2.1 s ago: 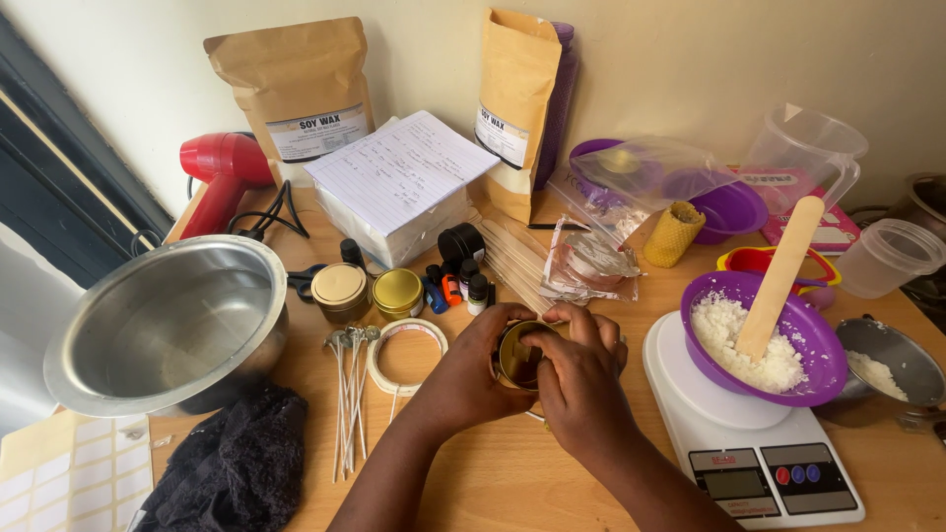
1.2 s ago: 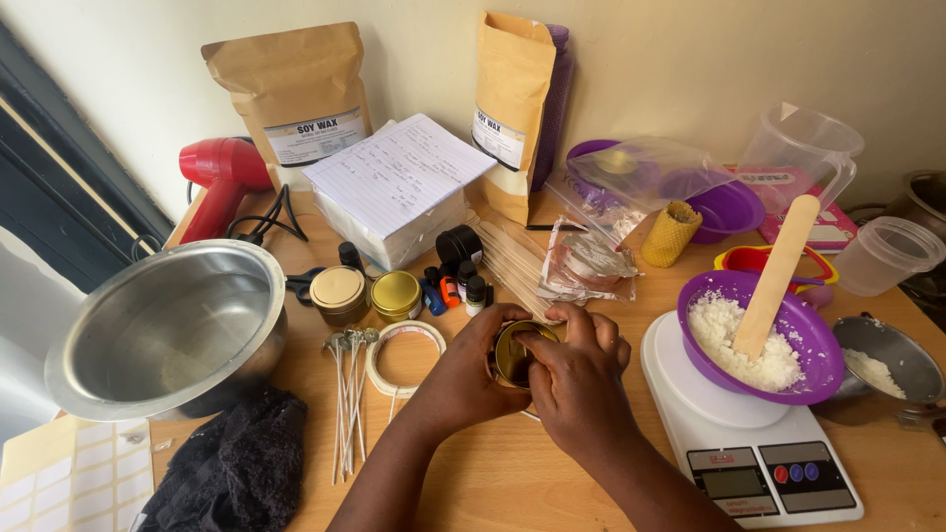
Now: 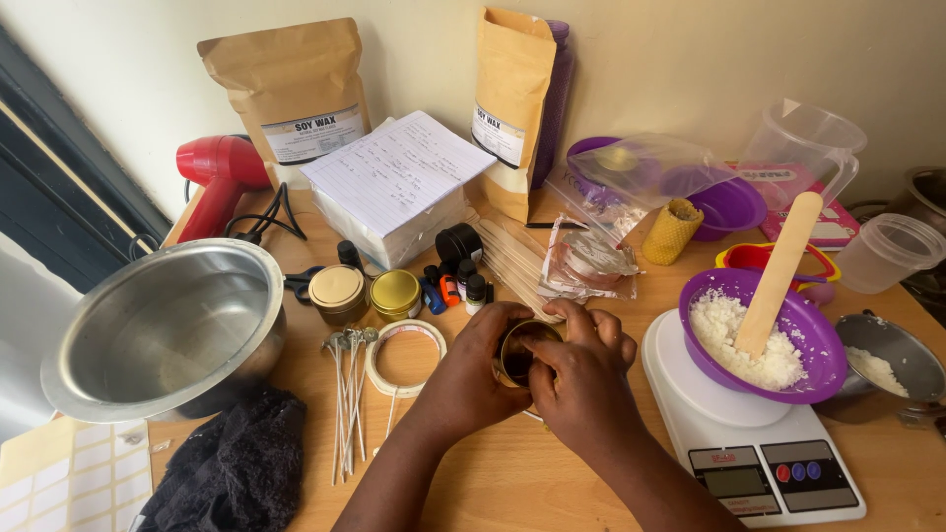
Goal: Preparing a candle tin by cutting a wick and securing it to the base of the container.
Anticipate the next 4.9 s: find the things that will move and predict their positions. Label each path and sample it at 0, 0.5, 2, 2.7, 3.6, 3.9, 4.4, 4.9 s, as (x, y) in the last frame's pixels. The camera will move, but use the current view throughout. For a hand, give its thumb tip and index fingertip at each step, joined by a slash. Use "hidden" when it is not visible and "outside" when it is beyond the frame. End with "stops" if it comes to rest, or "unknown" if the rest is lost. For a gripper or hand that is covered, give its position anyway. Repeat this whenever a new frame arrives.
right hand: (545, 365)/(514, 346) (545, 361)/(517, 335) (530, 359)/(521, 357) (535, 358)/(525, 354) (543, 355)/(534, 351) (567, 373)/(514, 348) (563, 373)/(515, 365) (538, 363)/(529, 356)

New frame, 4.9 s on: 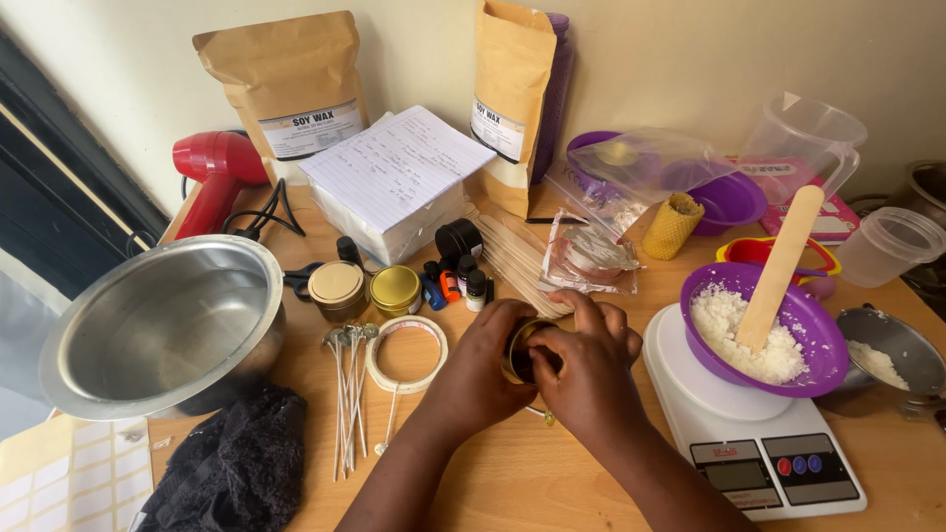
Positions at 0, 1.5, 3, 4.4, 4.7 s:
right hand: (539, 358)/(531, 352) (548, 365)/(528, 359) (549, 361)/(528, 364) (538, 349)/(541, 357) (548, 345)/(550, 353)

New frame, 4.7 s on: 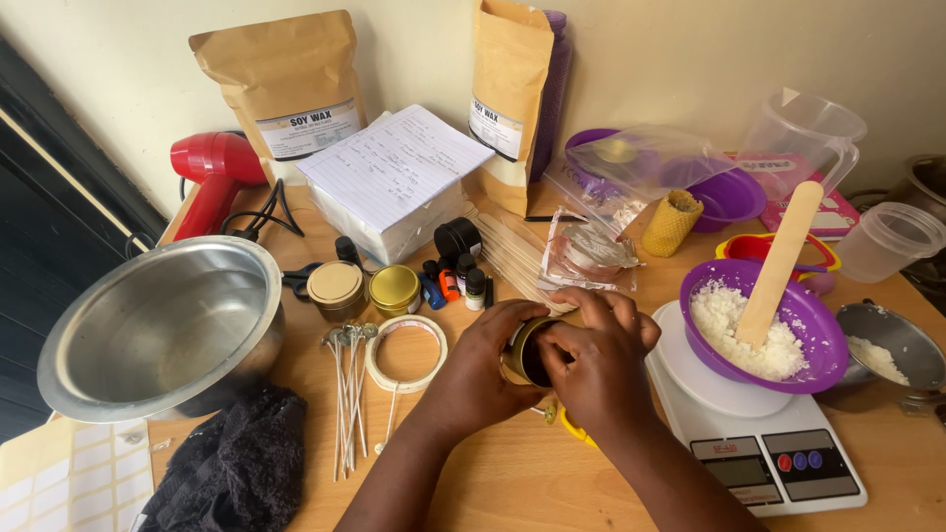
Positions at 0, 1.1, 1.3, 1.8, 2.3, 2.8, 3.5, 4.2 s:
right hand: (546, 343)/(549, 351) (536, 359)/(535, 357) stops

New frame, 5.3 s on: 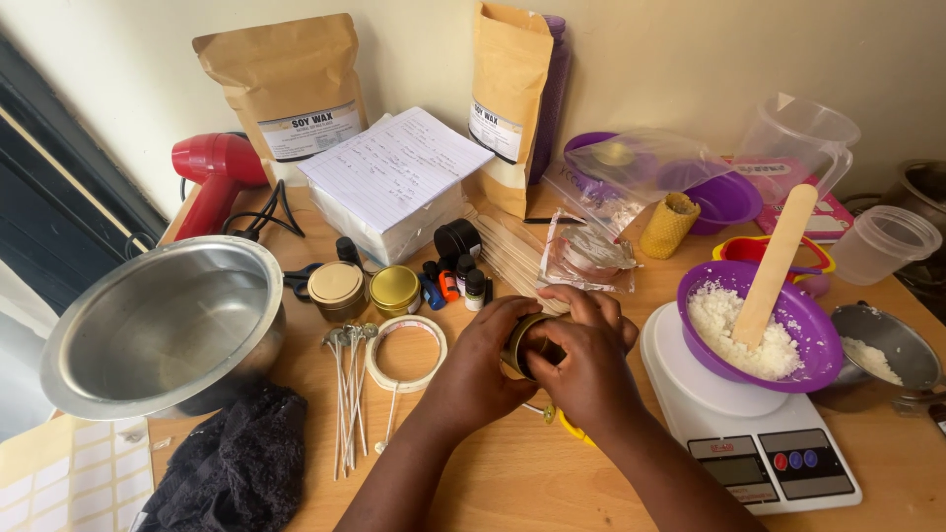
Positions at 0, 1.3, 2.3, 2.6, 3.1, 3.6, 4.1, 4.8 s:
open gold candle tin: (529, 346) (534, 352) (533, 346) (532, 346) (535, 347) (534, 348) (535, 347) (515, 324)
left hand: (531, 378)/(542, 306) (531, 380)/(550, 312) (537, 380)/(545, 309) (537, 378)/(545, 307) (534, 376)/(543, 311) (534, 374)/(546, 308) (537, 377)/(550, 309) (525, 358)/(507, 287)
right hand: (528, 358)/(529, 346) (535, 356)/(543, 361) (532, 349)/(535, 346) (533, 349)/(532, 344) (530, 358)/(533, 356) (535, 350)/(541, 354) (539, 346)/(541, 352) (547, 323)/(549, 321)

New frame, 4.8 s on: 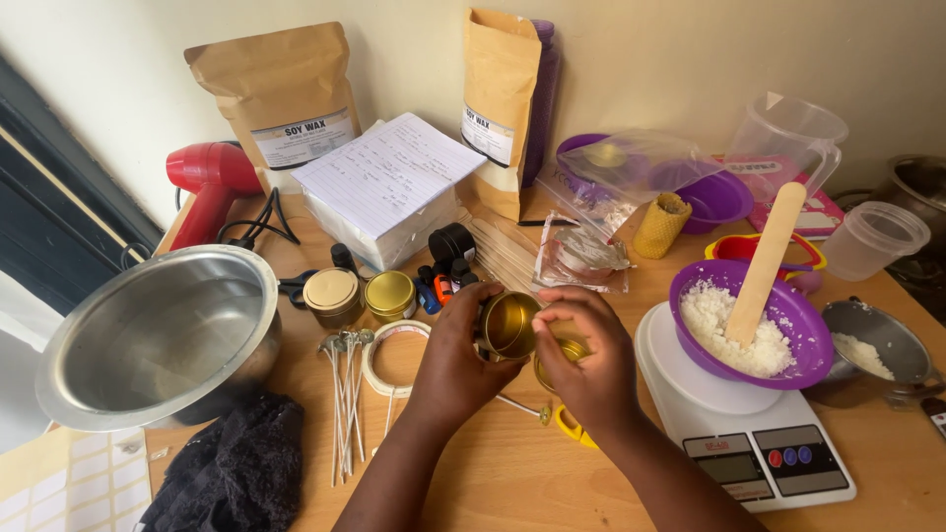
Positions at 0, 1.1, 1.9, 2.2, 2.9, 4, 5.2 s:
open gold candle tin: (507, 327) (457, 295) (475, 306) (485, 306) (460, 298) (404, 281) (441, 306)
left hand: (518, 360)/(499, 290) (491, 314)/(436, 272) (506, 326)/(464, 282) (503, 333)/(466, 282) (473, 322)/(432, 272) (434, 287)/(364, 275) (438, 308)/(427, 280)
right hand: (539, 325)/(540, 323) (551, 307)/(554, 300) (542, 324)/(528, 321) (366, 368)/(347, 371) (133, 494)/(133, 509) (463, 357)/(458, 351) (533, 323)/(519, 316)

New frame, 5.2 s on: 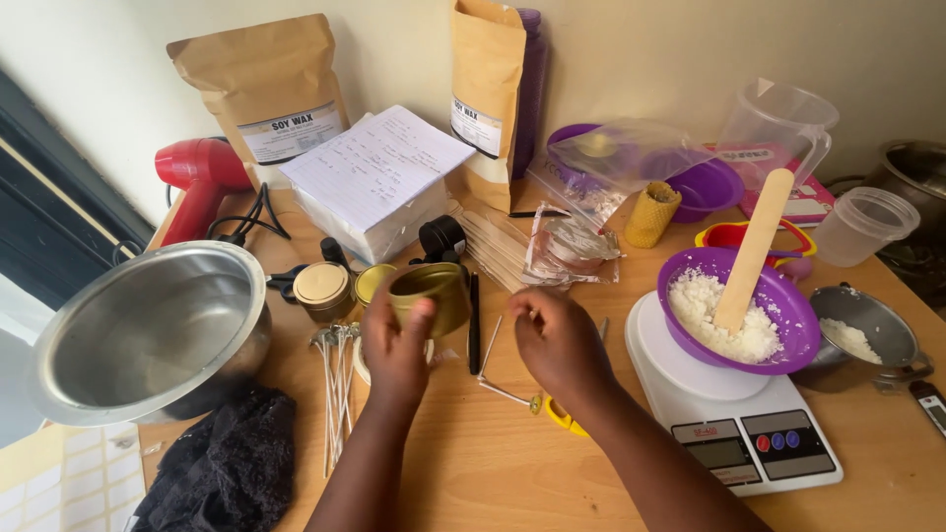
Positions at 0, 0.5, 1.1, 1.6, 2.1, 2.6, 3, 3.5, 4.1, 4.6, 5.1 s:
open gold candle tin: (430, 299) (408, 288) (505, 368) (506, 405) (506, 405) (506, 405) (506, 405) (506, 405) (506, 405) (515, 398) (513, 364)
short wick with metal tab: (507, 393) (519, 337) (534, 270) (530, 287) (523, 293) (516, 291) (522, 294) (520, 360) (509, 391) (517, 374) (525, 350)
left hand: (425, 301)/(416, 273) (413, 282)/(401, 265) (503, 410)/(505, 338) (513, 418)/(512, 352) (511, 325)/(501, 295) (497, 320)/(492, 296) (489, 314)/(502, 303) (381, 271)/(431, 286) (488, 379)/(488, 324) (490, 428)/(499, 364) (476, 305)/(513, 324)
right hand: (523, 314)/(509, 308) (505, 377)/(517, 378) (531, 294)/(531, 268) (521, 301)/(524, 284) (508, 304)/(515, 292) (524, 289)/(525, 274) (497, 316)/(492, 300) (501, 380)/(496, 375) (497, 404)/(492, 397) (507, 382)/(497, 378) (502, 343)/(499, 340)

